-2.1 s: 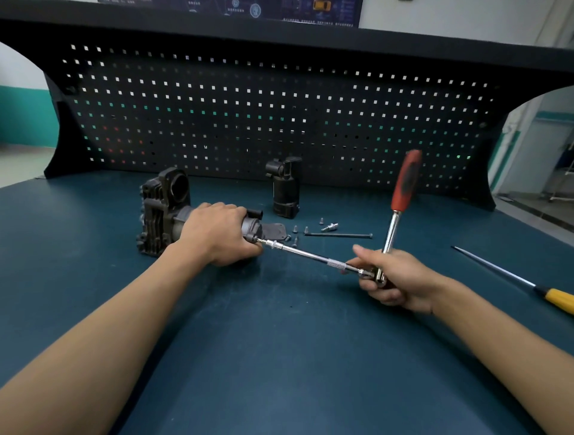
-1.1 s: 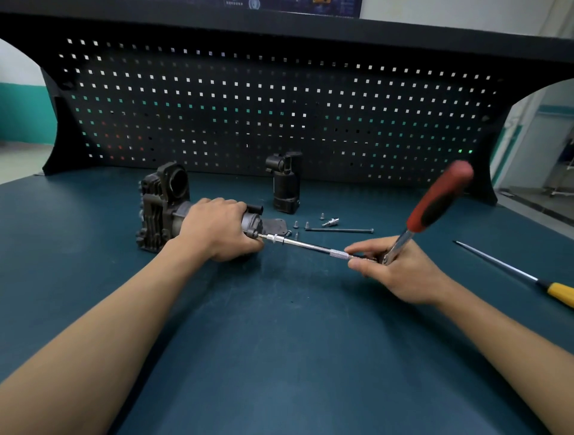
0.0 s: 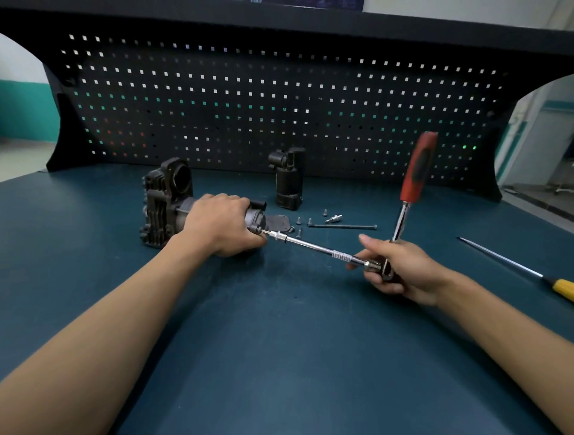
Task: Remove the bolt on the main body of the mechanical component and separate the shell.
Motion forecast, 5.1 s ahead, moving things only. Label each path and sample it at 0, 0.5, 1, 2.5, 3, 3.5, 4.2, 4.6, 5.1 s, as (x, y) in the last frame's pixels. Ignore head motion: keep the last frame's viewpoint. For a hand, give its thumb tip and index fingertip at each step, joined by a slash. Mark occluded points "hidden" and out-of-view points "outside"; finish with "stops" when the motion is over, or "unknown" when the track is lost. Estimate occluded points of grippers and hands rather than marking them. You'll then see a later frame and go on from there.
red-handled ratchet wrench with extension bar: (382, 268) (384, 264) (388, 255) (386, 257) (386, 268) (384, 257) (380, 262) (385, 260) (387, 255)
right hand: (359, 237)/(348, 272) (358, 249)/(347, 267) (353, 268)/(353, 257) (369, 226)/(347, 263) (357, 252)/(358, 258) (354, 258)/(346, 245) (363, 229)/(355, 254) (363, 234)/(350, 267) (358, 251)/(348, 251)

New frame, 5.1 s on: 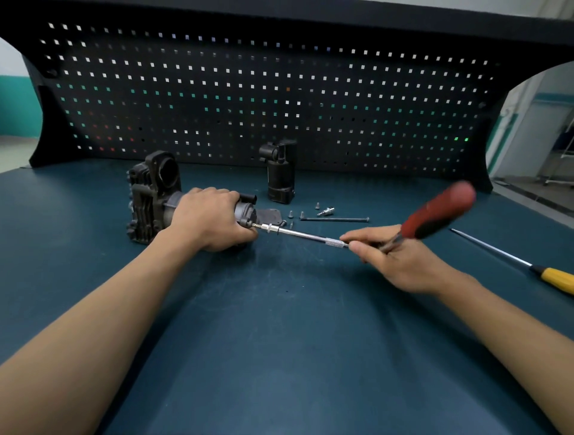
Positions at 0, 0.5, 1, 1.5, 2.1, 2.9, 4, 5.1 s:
red-handled ratchet wrench with extension bar: (378, 248) (385, 257) (373, 262) (374, 261) (384, 256) (374, 265) (381, 255) (377, 259)
right hand: (350, 244)/(340, 244) (356, 238)/(347, 226) (353, 226)/(341, 252) (350, 233)/(344, 251) (351, 242)/(340, 230) (347, 239)/(342, 262) (352, 243)/(344, 233) (359, 226)/(345, 252)

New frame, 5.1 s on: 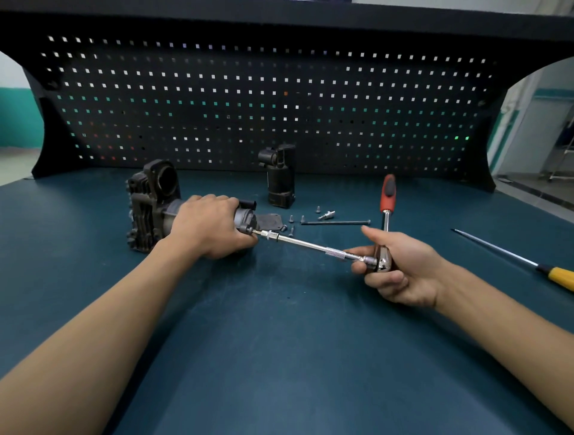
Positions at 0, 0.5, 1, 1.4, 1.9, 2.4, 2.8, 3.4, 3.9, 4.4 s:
right hand: (359, 230)/(345, 257) (359, 218)/(346, 244) (355, 242)/(347, 240) (352, 247)/(342, 244) (357, 227)/(345, 256) (353, 233)/(342, 253) (349, 251)/(340, 240) (339, 257)/(339, 260) (363, 222)/(344, 259) (357, 226)/(341, 253)

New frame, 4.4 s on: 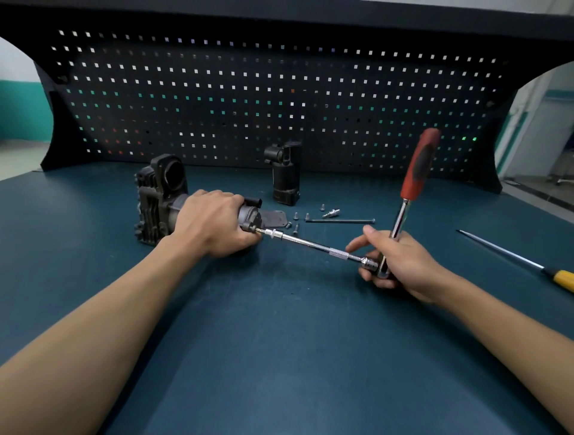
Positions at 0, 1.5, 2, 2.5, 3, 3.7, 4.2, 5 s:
red-handled ratchet wrench with extension bar: (378, 267) (382, 271) (380, 271) (384, 255) (378, 260) (383, 265) (379, 269) (377, 258)
right hand: (362, 224)/(345, 250) (359, 228)/(341, 261) (363, 225)/(347, 258) (355, 241)/(345, 239) (353, 255)/(346, 245) (366, 227)/(351, 254) (367, 220)/(346, 250) (351, 263)/(340, 244)

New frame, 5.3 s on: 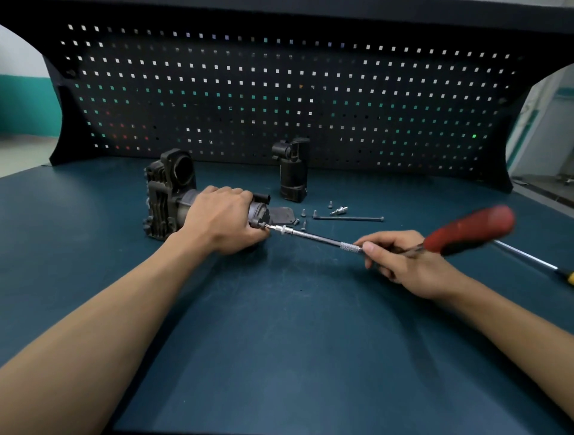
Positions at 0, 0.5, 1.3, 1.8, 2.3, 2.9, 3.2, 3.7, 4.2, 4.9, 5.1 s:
red-handled ratchet wrench with extension bar: (398, 252) (396, 264) (386, 270) (394, 268) (403, 251) (394, 269) (397, 256) (390, 260) (394, 265) (390, 261) (385, 261)
right hand: (360, 244)/(353, 250) (378, 222)/(357, 254) (357, 271)/(344, 242) (373, 254)/(351, 237) (363, 241)/(350, 241) (376, 221)/(349, 254) (369, 239)/(352, 241) (356, 256)/(348, 233) (378, 226)/(351, 252) (359, 265)/(349, 251) (362, 266)/(347, 241)

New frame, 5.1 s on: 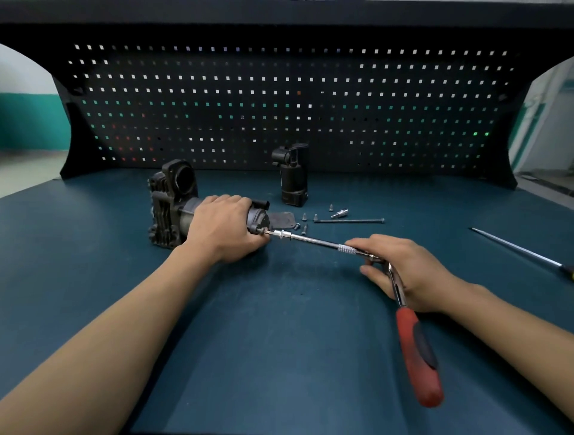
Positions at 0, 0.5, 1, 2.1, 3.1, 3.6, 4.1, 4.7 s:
red-handled ratchet wrench with extension bar: (384, 262) (384, 256) (384, 256) (391, 262) (392, 250) (392, 267) (390, 271) (389, 256)
right hand: (361, 268)/(345, 243) (369, 258)/(353, 240) (350, 264)/(353, 253) (360, 265)/(351, 252) (359, 258)/(352, 242) (377, 218)/(349, 252) (360, 243)/(347, 259) (360, 256)/(350, 239)

